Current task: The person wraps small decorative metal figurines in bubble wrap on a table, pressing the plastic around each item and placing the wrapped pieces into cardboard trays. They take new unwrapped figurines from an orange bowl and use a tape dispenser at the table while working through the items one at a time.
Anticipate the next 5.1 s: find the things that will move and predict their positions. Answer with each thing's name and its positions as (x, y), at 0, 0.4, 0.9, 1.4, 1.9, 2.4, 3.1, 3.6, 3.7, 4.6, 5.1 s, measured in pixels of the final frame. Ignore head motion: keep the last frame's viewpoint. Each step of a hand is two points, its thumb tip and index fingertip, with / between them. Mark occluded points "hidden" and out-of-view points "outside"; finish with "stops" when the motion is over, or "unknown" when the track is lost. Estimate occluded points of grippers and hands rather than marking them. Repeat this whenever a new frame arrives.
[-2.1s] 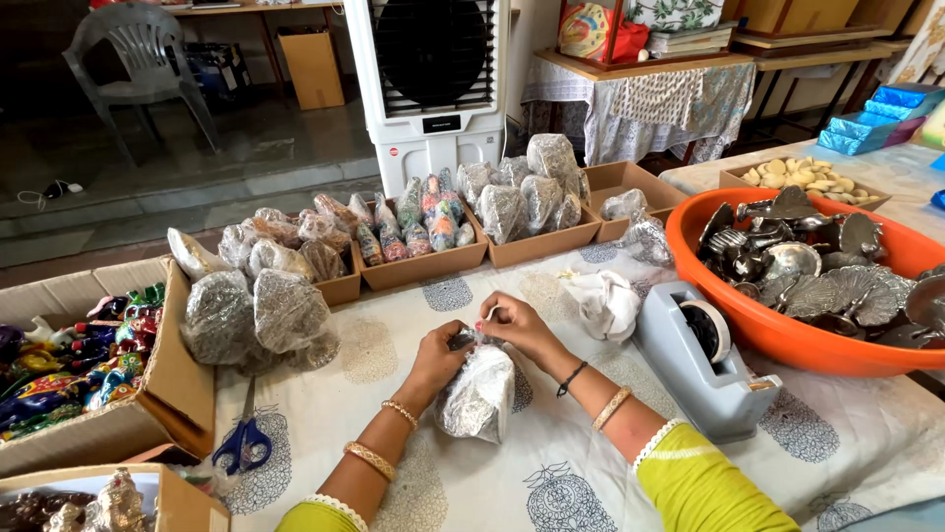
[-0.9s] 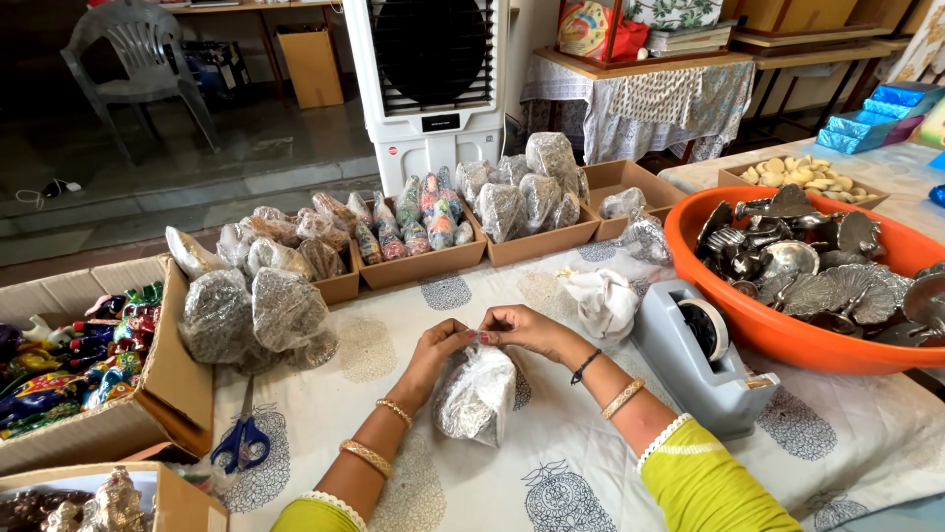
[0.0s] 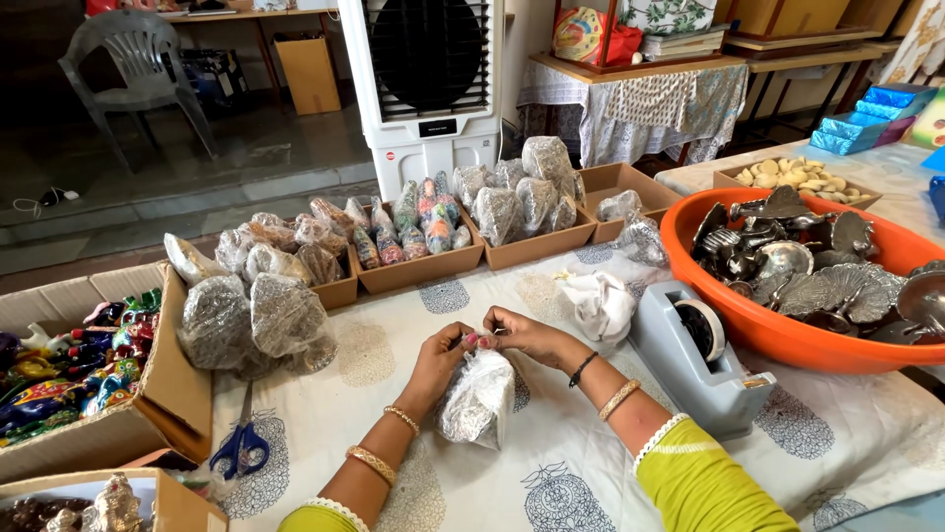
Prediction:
piece of clear tape: hidden hidden hidden hidden hidden hidden (716, 323) (718, 355) (716, 357) (736, 395) (608, 350)
right hand: (482, 344)/(486, 335) (485, 331)/(482, 326) (479, 330)/(480, 324) (484, 332)/(475, 335) (492, 328)/(490, 323) (489, 345)/(489, 332) (721, 321)/(729, 314) (728, 353)/(728, 364) (724, 356)/(727, 365) (739, 401)/(734, 401) (608, 355)/(606, 359)

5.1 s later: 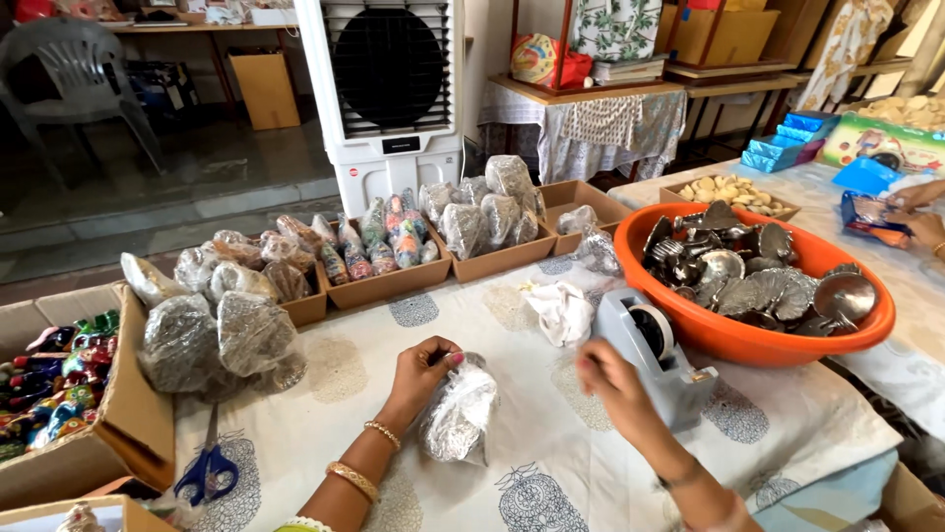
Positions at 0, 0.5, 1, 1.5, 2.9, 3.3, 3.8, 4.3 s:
bubble-wrapped silver figurine: (459, 411) (465, 412) (468, 413) (467, 415) (428, 353) (431, 348) (434, 353) (442, 351)
piece of clear tape: (582, 359) (464, 347) (453, 350) (456, 349) hidden hidden hidden hidden
left hand: (460, 357)/(459, 357) (464, 358)/(462, 354) (468, 359)/(461, 348) (471, 362)/(465, 326) (386, 333)/(403, 328) (396, 332)/(405, 308) (414, 347)/(402, 320) (441, 416)/(435, 364)
right hand: (582, 364)/(579, 368) (463, 344)/(465, 350) (465, 350)/(456, 357) (466, 358)/(458, 359) (453, 354)/(455, 359) (457, 361)/(454, 359) (466, 362)/(460, 349) (474, 414)/(459, 364)

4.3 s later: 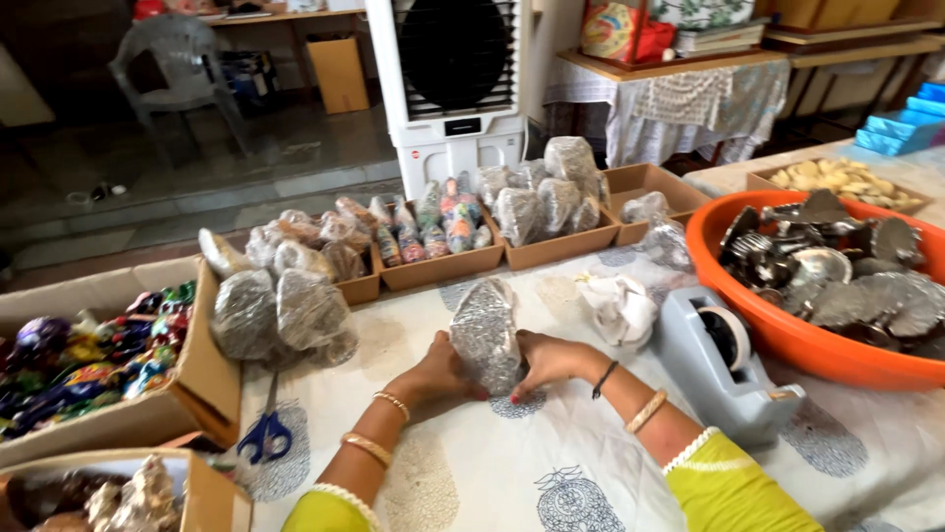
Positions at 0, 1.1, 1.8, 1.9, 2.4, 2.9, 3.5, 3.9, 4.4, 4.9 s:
bubble-wrapped silver figurine: (487, 337) (480, 321) (391, 312) (389, 315) (392, 323) stops
left hand: (484, 401)/(480, 350) (444, 399)/(431, 367) (540, 463)/(547, 468) (543, 467)/(552, 472) (539, 464)/(550, 469) (542, 435)/(553, 439) (627, 508)/(618, 434) outside/(686, 511) outside outside
right hand: (517, 401)/(504, 351) (502, 377)/(494, 336) (419, 357)/(398, 311) (417, 360)/(397, 311) (422, 362)/(413, 318) (540, 321)/(542, 291) (564, 356)/(574, 323) (561, 358)/(561, 336) (818, 486)/(810, 487) outside

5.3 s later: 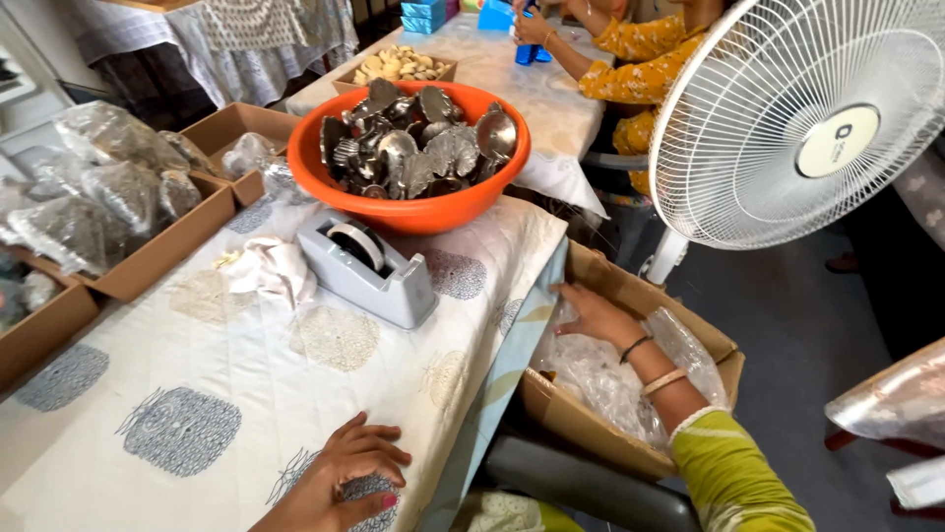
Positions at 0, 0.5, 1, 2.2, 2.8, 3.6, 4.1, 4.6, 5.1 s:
clear bubble wrap sheet: hidden hidden hidden (553, 307) (480, 303) (469, 294) (270, 360) (246, 363) (174, 351)
bunch of crumpled plastic wrap: (613, 369) (614, 365) (606, 357) (616, 368) (601, 359) (602, 347) (599, 360) (580, 346) hidden
left hand: (396, 503)/(400, 486) (402, 502)/(403, 487) (398, 496)/(405, 482) (543, 348)/(545, 314) (457, 300)/(471, 283) (422, 281)/(447, 266) (225, 373)/(242, 350) (211, 386)/(204, 351) (126, 405)/(120, 384)
right hand: (554, 330)/(550, 289) (544, 324)/(541, 303) (602, 276)/(606, 258) (556, 312)/(542, 266) (577, 323)/(565, 288) (530, 350)/(528, 348) (551, 332)/(554, 333) (421, 372)/(408, 351) (186, 301)/(186, 306)

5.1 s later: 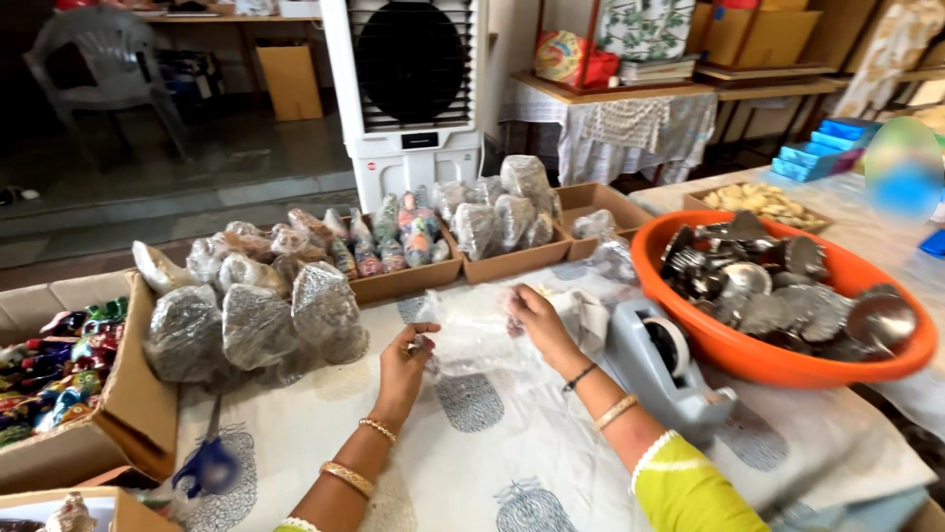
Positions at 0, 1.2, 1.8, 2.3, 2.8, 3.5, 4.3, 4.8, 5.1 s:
clear bubble wrap sheet: (475, 332) (460, 353) (479, 363) (477, 369) (475, 371) (472, 383) (474, 394) (475, 388) (477, 387)
left hand: (432, 348)/(438, 333) (427, 358)/(418, 343) (447, 384)/(454, 359) (440, 383)/(449, 356) (448, 384)/(450, 346) (451, 361)/(442, 340) (474, 386)/(446, 342) stops
right hand: (503, 304)/(500, 307) (479, 352)/(482, 343) (479, 419)/(472, 410) (439, 445)/(436, 407) (452, 446)/(446, 443) (451, 443)/(449, 446) (480, 371)/(480, 330) (505, 347)/(508, 315) (509, 336)/(510, 321)

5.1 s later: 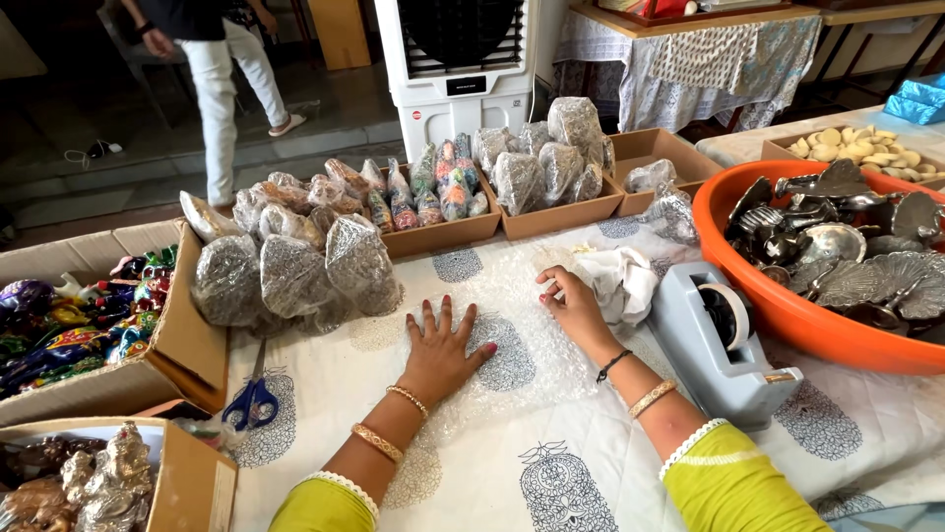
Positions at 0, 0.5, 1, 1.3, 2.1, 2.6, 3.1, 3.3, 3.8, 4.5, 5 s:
clear bubble wrap sheet: (505, 349) (504, 352) (505, 352) (506, 350) (503, 349) (503, 349) (504, 344) (499, 342) (502, 344) (506, 322) (501, 301)
left hand: (494, 348)/(471, 304) (494, 348)/(472, 306) (494, 349)/(473, 307) (495, 350)/(474, 307) (495, 350)/(475, 307) (492, 346)/(475, 305) (474, 338)/(451, 297) (462, 336)/(442, 296) (500, 368)/(478, 355) (507, 368)/(502, 368) (485, 339)/(477, 340)
right hand: (541, 299)/(542, 283) (547, 303)/(539, 298) (545, 302)/(538, 297) (541, 306)/(546, 294) (540, 312)/(552, 296) (547, 305)/(552, 298) (560, 298)/(560, 292) (577, 289)/(566, 289) (501, 364)/(488, 328) (504, 345)/(495, 321) (501, 340)/(505, 332)

